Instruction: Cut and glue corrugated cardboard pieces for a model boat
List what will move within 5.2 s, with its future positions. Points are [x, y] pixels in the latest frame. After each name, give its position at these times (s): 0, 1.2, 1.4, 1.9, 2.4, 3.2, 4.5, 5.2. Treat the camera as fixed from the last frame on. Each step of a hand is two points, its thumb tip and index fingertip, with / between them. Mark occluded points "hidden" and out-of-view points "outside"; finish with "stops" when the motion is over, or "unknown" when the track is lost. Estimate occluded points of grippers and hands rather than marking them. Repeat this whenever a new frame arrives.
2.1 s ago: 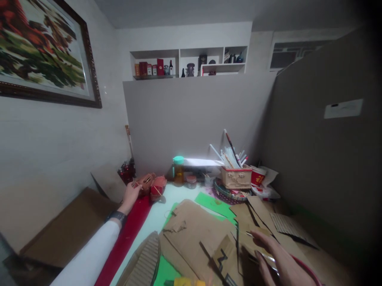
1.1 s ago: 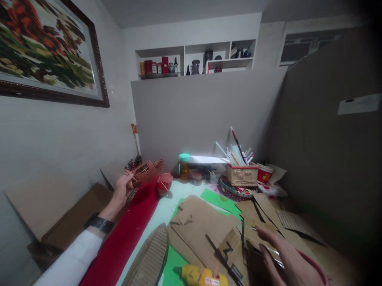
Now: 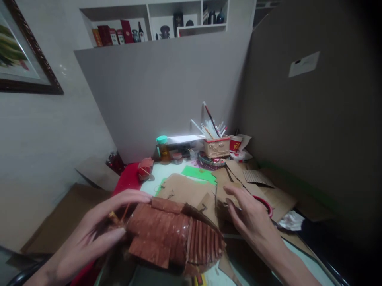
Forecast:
reddish-brown model boat: [167, 234] [181, 214] [189, 224] [194, 235] [197, 240] [194, 242] [182, 216] [175, 216]
left hand: [125, 220]/[140, 200] [158, 210]/[158, 198] [164, 221]/[166, 209] [171, 236]/[181, 217] [173, 240]/[194, 225] [189, 224]/[206, 226] [168, 203]/[180, 193] [165, 207]/[169, 200]
right hand: [231, 199]/[223, 192] [221, 207]/[212, 187] [218, 204]/[209, 190] [217, 203]/[209, 193] [217, 200]/[208, 192] [216, 199]/[207, 194] [201, 238]/[201, 231] [211, 233]/[204, 226]

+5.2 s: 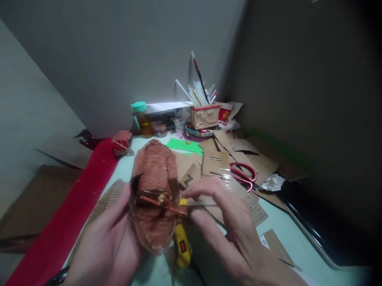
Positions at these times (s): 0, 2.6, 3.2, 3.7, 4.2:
reddish-brown model boat: [155, 191] [104, 145] [101, 143] stops
left hand: [138, 183]/[148, 174] [96, 139]/[97, 141] [97, 147]/[97, 149] [110, 149]/[110, 153] [98, 158]/[99, 158]

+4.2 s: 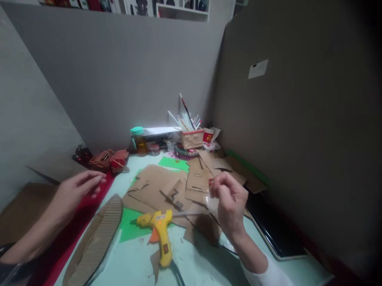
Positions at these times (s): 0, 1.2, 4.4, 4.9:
slotted cardboard piece with sticks: [198, 184] [202, 182] [147, 216] [143, 228]
left hand: [102, 176]/[102, 175] [127, 193]/[126, 193] [147, 222]/[129, 204] [138, 226]/[132, 202]
right hand: [213, 175]/[215, 194] [198, 190]/[200, 181] [188, 219]/[185, 216] [195, 212]/[193, 210]

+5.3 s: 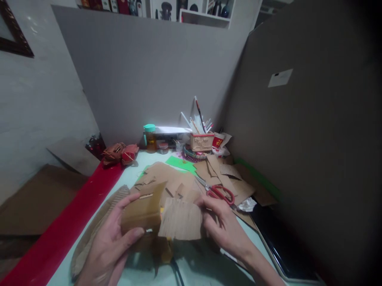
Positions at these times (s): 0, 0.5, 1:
slotted cardboard piece with sticks: [143, 217] [136, 230] [145, 226]
corrugated cardboard strip: [181, 219] [191, 211] [218, 221]
left hand: [146, 216]/[137, 192] [130, 211]/[131, 197] [143, 222]/[139, 204]
right hand: [205, 216]/[199, 219] [211, 208]/[203, 209] [152, 258]/[152, 200]

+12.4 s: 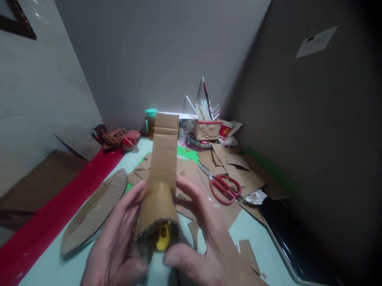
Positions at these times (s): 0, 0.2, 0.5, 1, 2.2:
slotted cardboard piece with sticks: [158, 216] [158, 214] [159, 212] [160, 214] [129, 195]
corrugated cardboard strip: [164, 155] [165, 156] [166, 156] [163, 153] [183, 180]
left hand: [153, 238]/[139, 185] [151, 238]/[141, 183] [153, 232]/[144, 184] [153, 242]/[138, 184] [113, 192]/[113, 181]
right hand: [159, 250]/[177, 180] [159, 250]/[176, 179] [158, 242]/[175, 178] [164, 257]/[174, 179] [193, 191]/[195, 183]

